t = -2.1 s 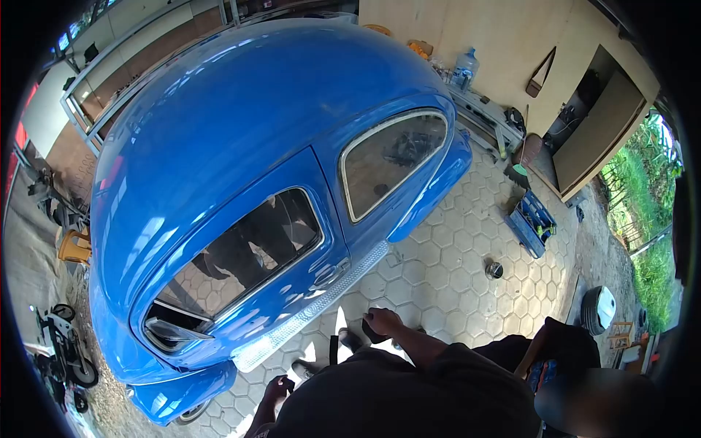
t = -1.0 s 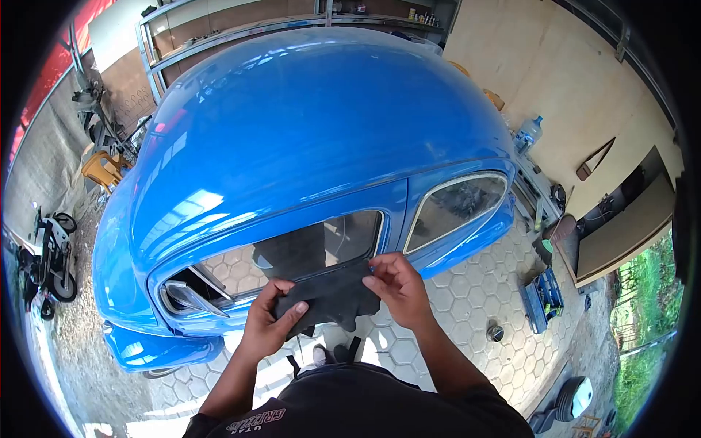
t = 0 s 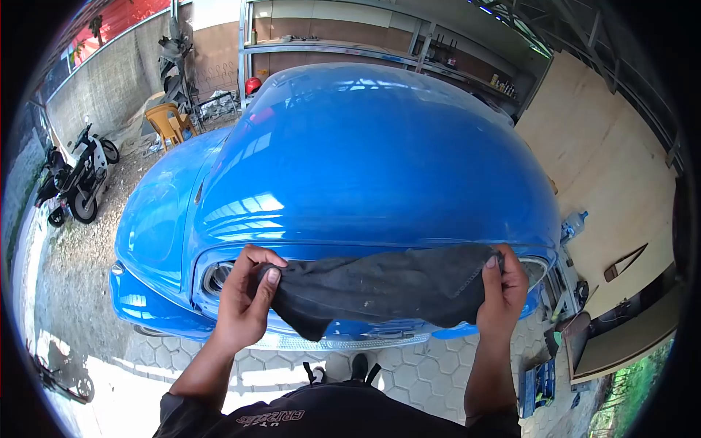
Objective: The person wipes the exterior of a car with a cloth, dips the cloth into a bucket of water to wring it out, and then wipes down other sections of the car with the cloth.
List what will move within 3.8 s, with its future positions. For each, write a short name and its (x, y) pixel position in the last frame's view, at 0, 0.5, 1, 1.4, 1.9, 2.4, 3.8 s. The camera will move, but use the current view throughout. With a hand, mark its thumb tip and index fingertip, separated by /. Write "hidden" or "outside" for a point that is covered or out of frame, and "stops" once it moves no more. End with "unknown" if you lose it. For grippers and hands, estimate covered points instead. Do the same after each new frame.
dark grey cloth: (378, 287) (362, 183) (316, 212) (487, 247) (532, 228) (447, 217) (484, 137)
left hand: (275, 272)/(282, 265) (275, 173)/(269, 142) (223, 200)/(221, 187) (225, 208)/(221, 191) (263, 200)/(255, 180) (282, 198)/(270, 178) (303, 192)/(277, 167)
right hand: (488, 257)/(479, 258) (429, 182)/(432, 148) (274, 242)/(258, 227) (500, 252)/(500, 244) (536, 235)/(540, 225) (449, 228)/(439, 201) (466, 117)/(471, 114)

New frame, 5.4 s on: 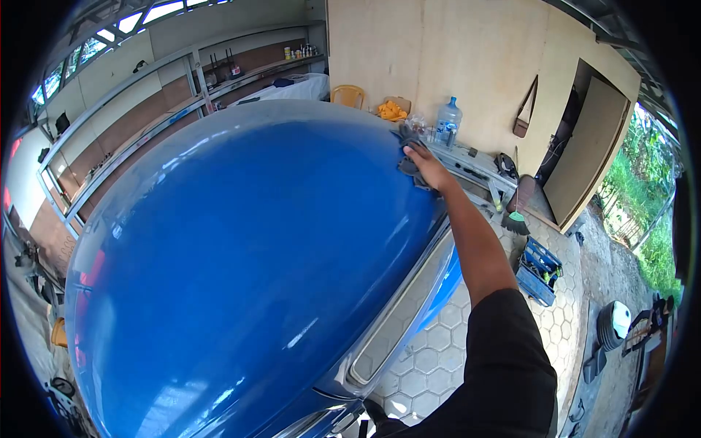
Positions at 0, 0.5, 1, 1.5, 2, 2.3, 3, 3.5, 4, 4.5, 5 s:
dark grey cloth: hidden (396, 143) (107, 275) outside outside outside outside outside (131, 428) outside outside

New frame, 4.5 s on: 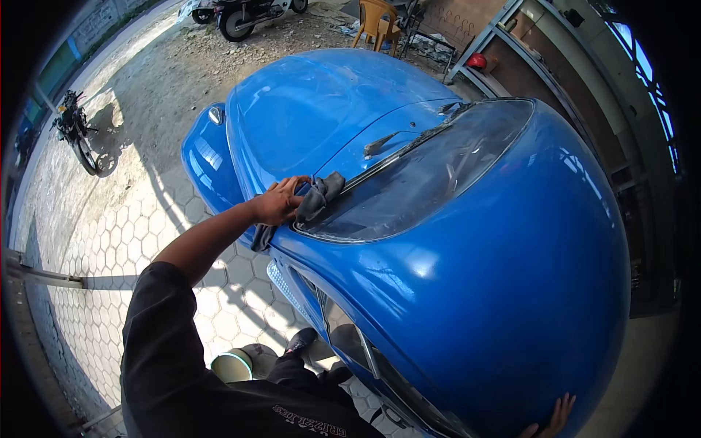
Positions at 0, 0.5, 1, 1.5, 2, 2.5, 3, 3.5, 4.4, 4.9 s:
dark grey cloth: (310, 199) (340, 179) (285, 221) (305, 222) (444, 158) (326, 206) (510, 133) (442, 168) (432, 154) (313, 211)
left hand: (299, 213)/(312, 205) (327, 197)/(342, 188) (281, 220)/(282, 216) (296, 230)/(295, 243) (448, 162)/(442, 167) (306, 239)/(315, 240) (506, 146)/(495, 159) (428, 206)/(459, 196) (438, 164)/(446, 160) (309, 235)/(323, 227)
right hand: (540, 422)/(562, 396) (536, 423)/(560, 399) (537, 423)/(559, 399) (534, 430)/(557, 404) (533, 410)/(557, 388) stops

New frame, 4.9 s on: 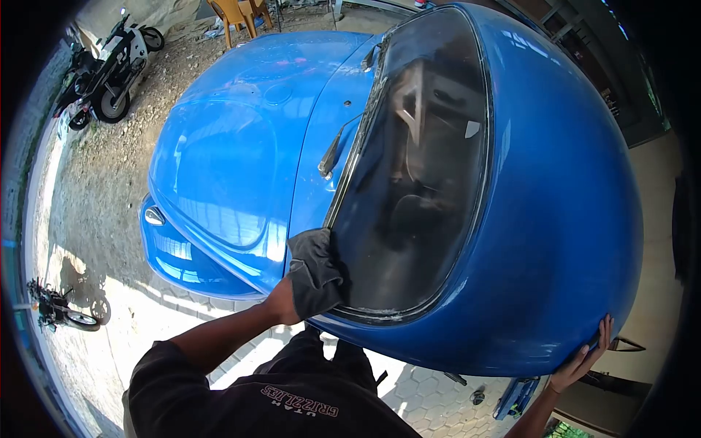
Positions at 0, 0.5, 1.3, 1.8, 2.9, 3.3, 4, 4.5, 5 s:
dark grey cloth: (315, 272) (327, 223) (341, 177) (346, 166) (292, 165) (300, 268) (319, 291) (348, 314) (302, 299)
left hand: (329, 299)/(334, 277) (333, 248)/(340, 228) (350, 193)/(343, 191) (359, 181)/(360, 180) (308, 185)/(308, 162) (301, 303)/(314, 284) (316, 315)/(330, 302) (352, 346)/(364, 327) (309, 324)/(319, 306)

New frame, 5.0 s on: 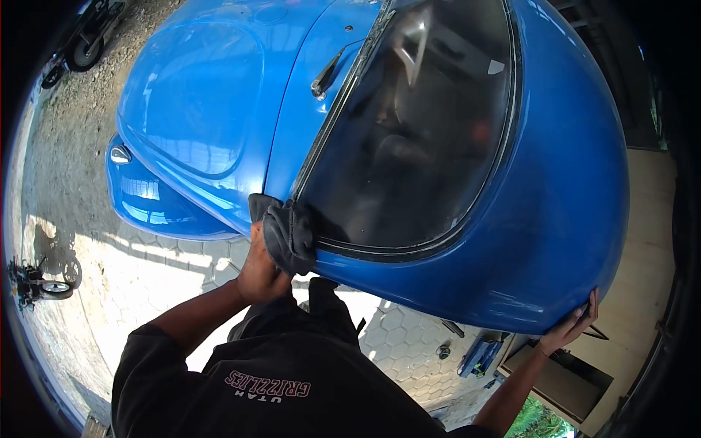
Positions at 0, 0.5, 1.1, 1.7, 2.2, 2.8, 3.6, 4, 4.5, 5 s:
dark grey cloth: (285, 233) (465, 189) (274, 211) (274, 196) (274, 201) (277, 212) (314, 129) (266, 193) (224, 195) (244, 215)
left hand: (292, 264)/(304, 242) (481, 254)/(491, 205) (271, 238)/(276, 217) (261, 217)/(275, 201) (263, 220)/(275, 211) (268, 236)/(279, 228) (331, 140)/(324, 135) (287, 217)/(282, 212) (260, 204)/(258, 166) (269, 239)/(286, 201)

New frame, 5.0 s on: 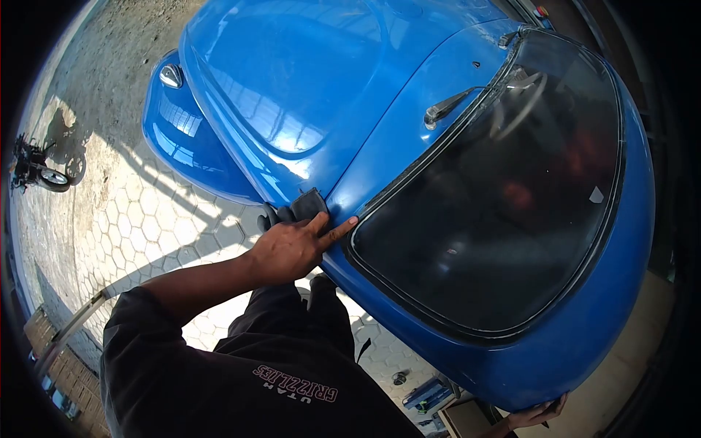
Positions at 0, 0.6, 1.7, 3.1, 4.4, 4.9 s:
dark grey cloth: (301, 214) (345, 179) (478, 317) (605, 160) (566, 253) (538, 274)
left hand: (319, 249)/(355, 219) (360, 175)/(371, 151) (478, 356)/(504, 341) (616, 177)/(623, 152) (537, 294)/(555, 296) (513, 305)/(535, 309)

